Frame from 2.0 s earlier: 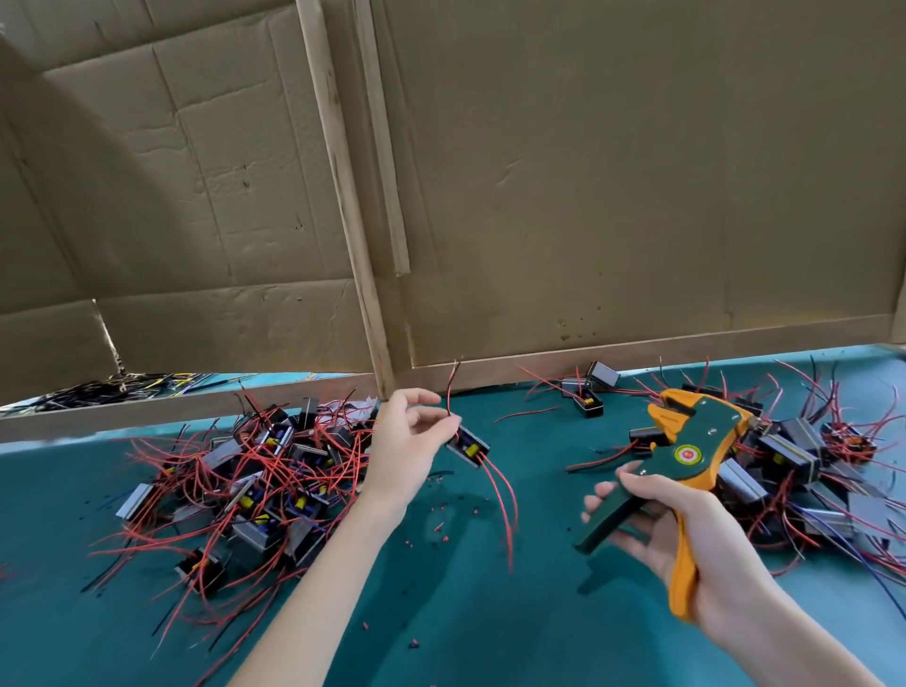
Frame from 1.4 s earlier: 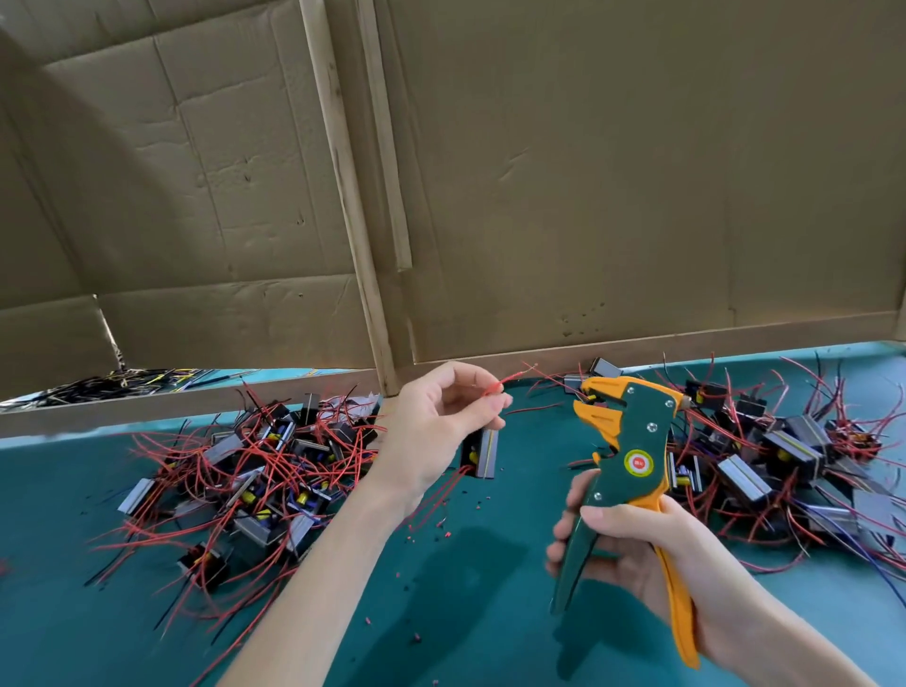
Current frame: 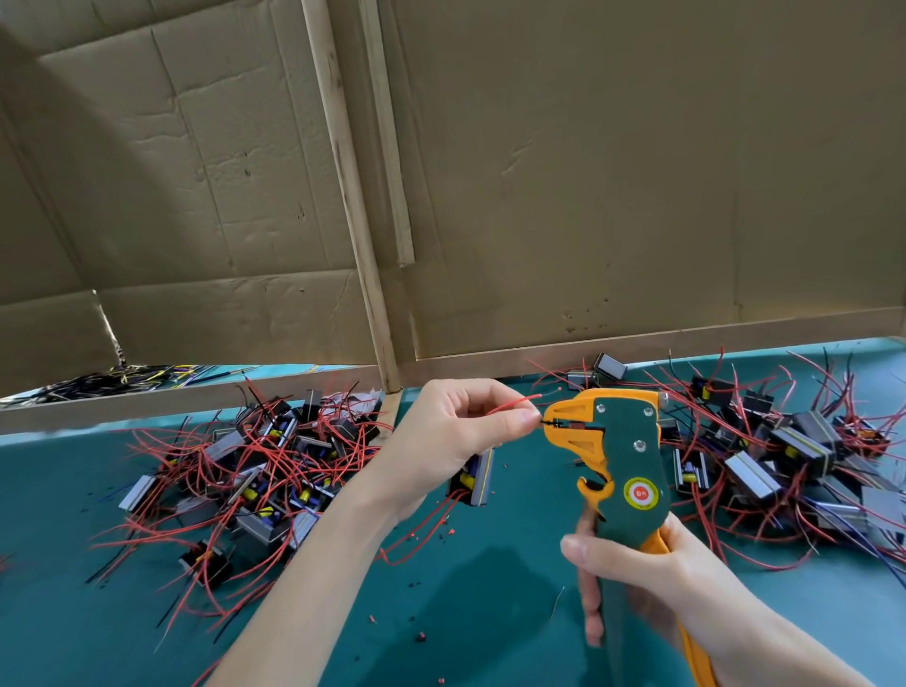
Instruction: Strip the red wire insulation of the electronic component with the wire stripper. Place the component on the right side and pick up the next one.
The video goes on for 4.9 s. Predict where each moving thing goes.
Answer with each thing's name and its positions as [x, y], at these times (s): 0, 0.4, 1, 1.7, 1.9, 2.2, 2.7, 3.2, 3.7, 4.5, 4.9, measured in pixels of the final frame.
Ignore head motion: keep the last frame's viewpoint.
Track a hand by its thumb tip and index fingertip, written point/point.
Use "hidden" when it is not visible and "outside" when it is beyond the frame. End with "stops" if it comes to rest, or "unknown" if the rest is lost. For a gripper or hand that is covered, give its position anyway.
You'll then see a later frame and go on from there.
green and orange wire stripper: [637, 503] [644, 482] [640, 486] [634, 505] [636, 503] [626, 486] [636, 483] [651, 480] [639, 483] stops
black component with red wires: [473, 477] [481, 463] [475, 461] [464, 478] [459, 483] [451, 463] [674, 344] [714, 406] stops
black component with red wires: hidden hidden hidden hidden hidden hidden hidden hidden hidden [462, 427] [446, 491]
left hand: [543, 418]/[537, 425] [497, 380]/[518, 404] [530, 403]/[528, 405] [532, 417]/[533, 431] [532, 425]/[533, 436] [507, 406]/[507, 418] [606, 294]/[606, 291] [629, 396]/[625, 351] [395, 440]/[401, 406] [401, 431]/[461, 415] [372, 448]/[376, 458]
right hand: [564, 569]/[579, 564] [570, 539]/[570, 523] [581, 547]/[568, 526] [574, 580]/[574, 559] [562, 561]/[601, 584] [584, 579]/[555, 535] [590, 533]/[571, 521] [601, 510]/[586, 501] [591, 523]/[576, 513] stops

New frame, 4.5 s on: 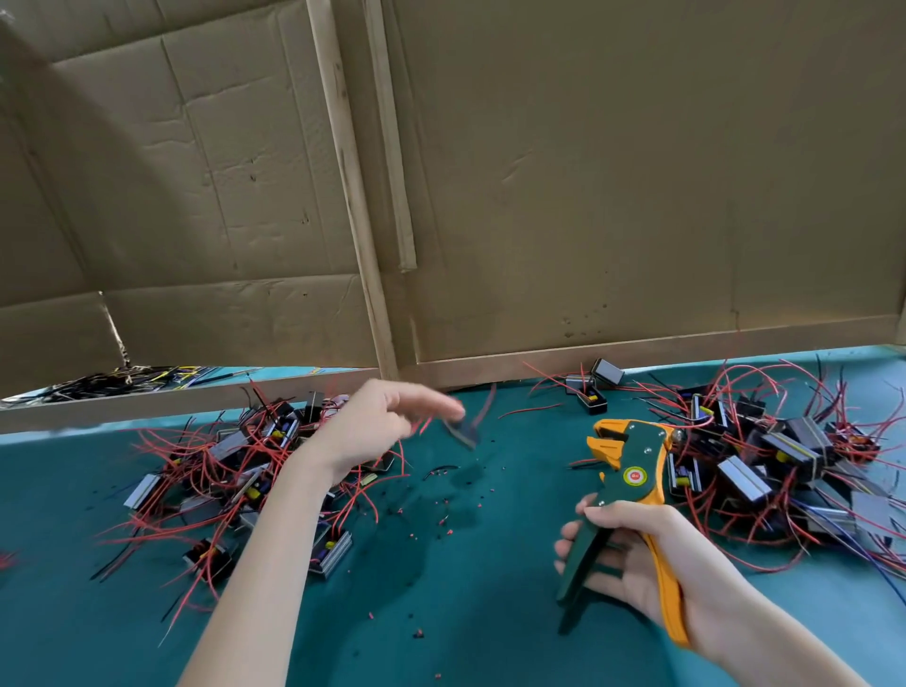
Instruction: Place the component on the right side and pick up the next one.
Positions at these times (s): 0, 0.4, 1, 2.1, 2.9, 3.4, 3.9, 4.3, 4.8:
green and orange wire stripper: [630, 487] [633, 485] [631, 487] [626, 482] [633, 482] [631, 494] [634, 508] [632, 485] [629, 493]
black component with red wires: [462, 429] [445, 492] hidden [463, 434] [480, 455] [475, 472] [461, 471] [453, 478] [483, 473]
left hand: [402, 433]/[460, 417] [373, 449]/[376, 459] [471, 447]/[464, 444] [496, 381]/[518, 365] [519, 408]/[536, 395] [544, 412]/[547, 418] [529, 427]/[535, 432] [514, 417]/[512, 424] [538, 408]/[540, 413]
right hand: [583, 525]/[569, 516] [588, 524]/[570, 514] [583, 526]/[569, 519] [574, 543]/[552, 521] [579, 544]/[557, 519] [580, 566]/[558, 540] [570, 565]/[579, 560] [584, 556]/[557, 524] [572, 556]/[554, 535]

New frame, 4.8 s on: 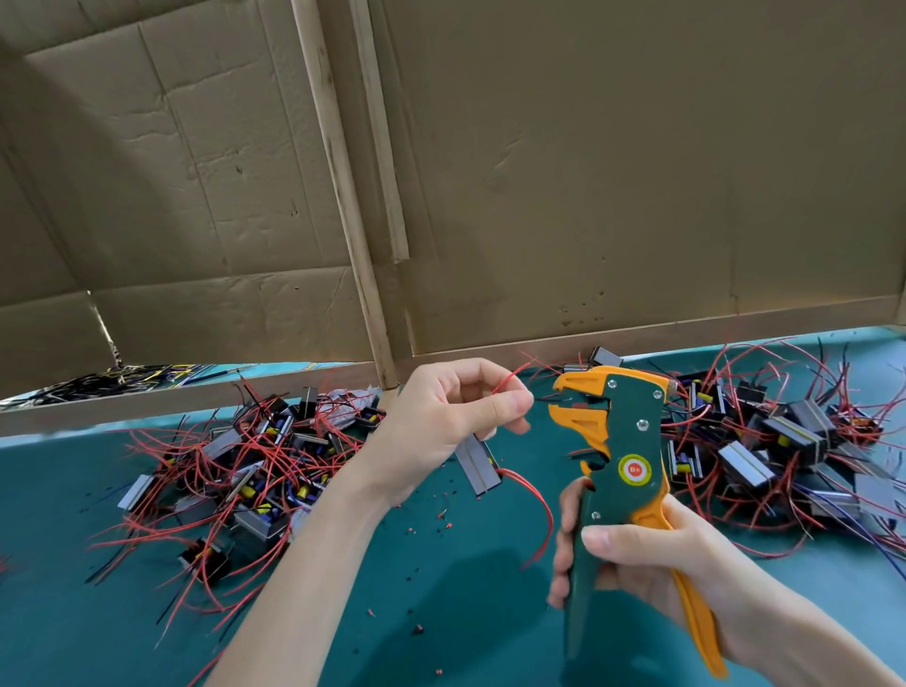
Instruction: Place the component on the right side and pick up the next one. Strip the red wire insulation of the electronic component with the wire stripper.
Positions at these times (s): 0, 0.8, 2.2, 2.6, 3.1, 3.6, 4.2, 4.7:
green and orange wire stripper: [630, 483] [628, 495] [656, 475] [636, 478] [631, 478] [638, 474] [635, 476] [625, 477]
black component with red wires: [478, 466] [466, 477] [753, 363] [743, 395] stops
black component with red wires: hidden hidden hidden hidden hidden [471, 512] [473, 509] [487, 492]
left hand: [534, 397]/[537, 403] [540, 416]/[531, 433] [718, 367]/[711, 300] [416, 426]/[432, 388] [414, 428]/[425, 415] [425, 471]/[411, 504] [501, 478]/[492, 468] [511, 457]/[498, 450]
right hand: [572, 548]/[553, 527] [567, 559]/[562, 544] [592, 516]/[567, 504] [586, 515]/[569, 506] [583, 517]/[568, 507] [589, 511]/[575, 506] [586, 517]/[571, 510] [575, 521]/[563, 514]

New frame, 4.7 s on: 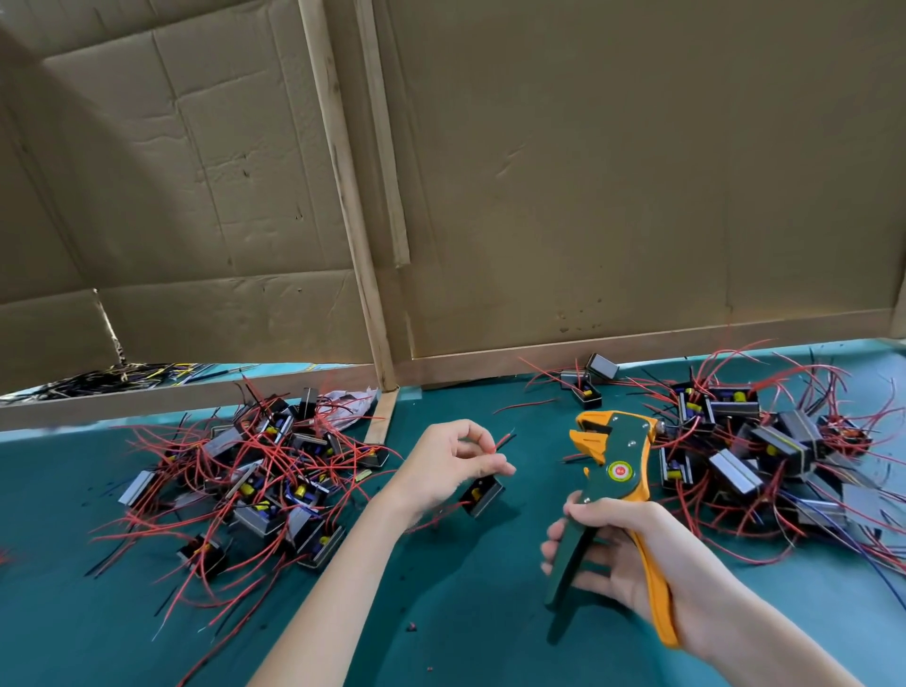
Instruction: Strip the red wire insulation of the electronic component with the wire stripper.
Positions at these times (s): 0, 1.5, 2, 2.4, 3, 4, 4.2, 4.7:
green and orange wire stripper: [616, 482] [606, 504] [627, 473] [612, 487] [609, 502] [614, 481] [639, 491] [624, 480]
black component with red wires: [481, 494] [453, 474] [469, 451] [475, 462] [457, 473] [580, 377] [725, 349] [746, 387]
left hand: [506, 460]/[493, 453] [517, 430]/[513, 443] [500, 406]/[520, 409] [520, 427]/[525, 416] [517, 437]/[522, 437] [550, 324]/[565, 316] [684, 349]/[682, 312] [367, 426]/[394, 405]
right hand: [566, 524]/[554, 517] [546, 571]/[556, 560] [562, 523]/[556, 512] [557, 552]/[547, 532] [550, 562]/[556, 550] [569, 527]/[554, 519] [575, 530]/[549, 520] [576, 517]/[562, 512]

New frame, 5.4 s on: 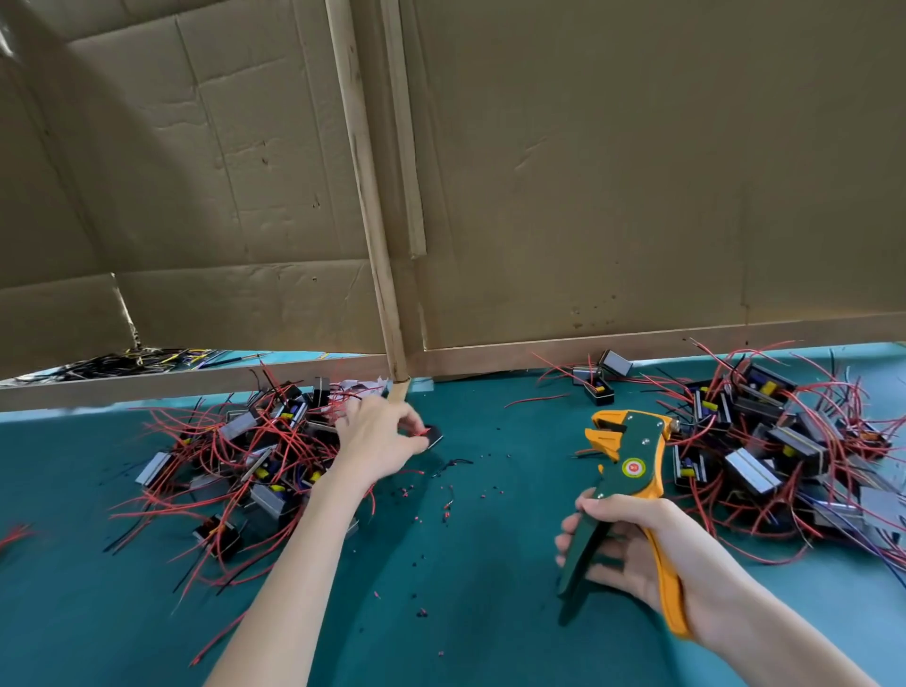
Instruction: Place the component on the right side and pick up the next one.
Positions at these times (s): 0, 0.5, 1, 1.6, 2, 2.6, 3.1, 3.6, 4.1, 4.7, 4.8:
green and orange wire stripper: [630, 479] [637, 475] [634, 476] [628, 475] [624, 473] [622, 486] [631, 488] [633, 473] [623, 485] [623, 498] [624, 500]
black component with red wires: [428, 436] [497, 497] [501, 508] [507, 461] [459, 454] [465, 469] [476, 474] [470, 442] [460, 456] [448, 459] [446, 459]
left hand: [428, 438]/[426, 432] [481, 509]/[488, 497] [522, 457]/[521, 445] [525, 407]/[514, 402] [518, 378]/[527, 378] [542, 405]/[538, 419] [535, 384]/[529, 399] [526, 395]/[539, 386] [540, 408]/[543, 412] [534, 419]/[537, 425] [532, 419]/[537, 426]
right hand: [578, 516]/[570, 513] [584, 505]/[577, 504] [581, 509]/[574, 506] [571, 531]/[563, 510] [573, 530]/[555, 516] [565, 547]/[556, 531] [563, 536]/[588, 553] [574, 535]/[564, 515] [571, 553]/[559, 532] [563, 563]/[571, 550] [562, 567]/[574, 550]

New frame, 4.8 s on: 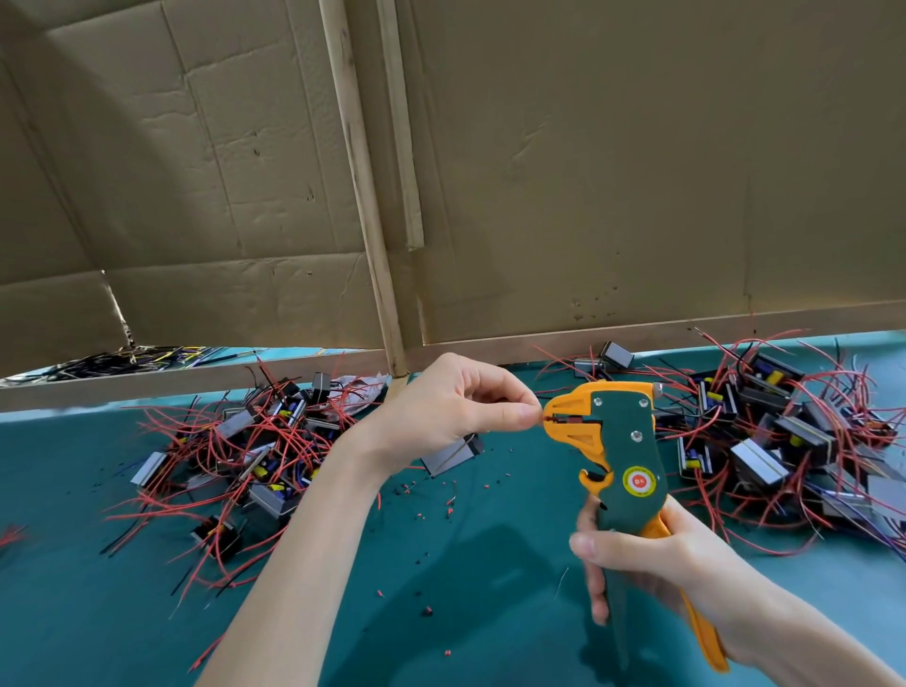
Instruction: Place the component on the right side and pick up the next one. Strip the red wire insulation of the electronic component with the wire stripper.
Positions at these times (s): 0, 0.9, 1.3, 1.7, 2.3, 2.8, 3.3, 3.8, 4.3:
green and orange wire stripper: [634, 494] [641, 467] [633, 471] [626, 475] [632, 471] [645, 466] [655, 462] [641, 465] [636, 460]
black component with red wires: [450, 455] [691, 363] [761, 450] stops
black component with red wires: hidden hidden hidden hidden [424, 384] [501, 484] [502, 462] [503, 438] [480, 439]
left hand: [538, 413]/[543, 419] [678, 278]/[685, 276] [689, 359]/[718, 339] [357, 429]/[374, 409] [428, 349]/[432, 347] [475, 428]/[480, 409] [522, 497]/[527, 490] [515, 392]/[498, 384] [511, 387]/[515, 380]
right hand: [573, 564]/[583, 546] [596, 518]/[567, 500] unknown

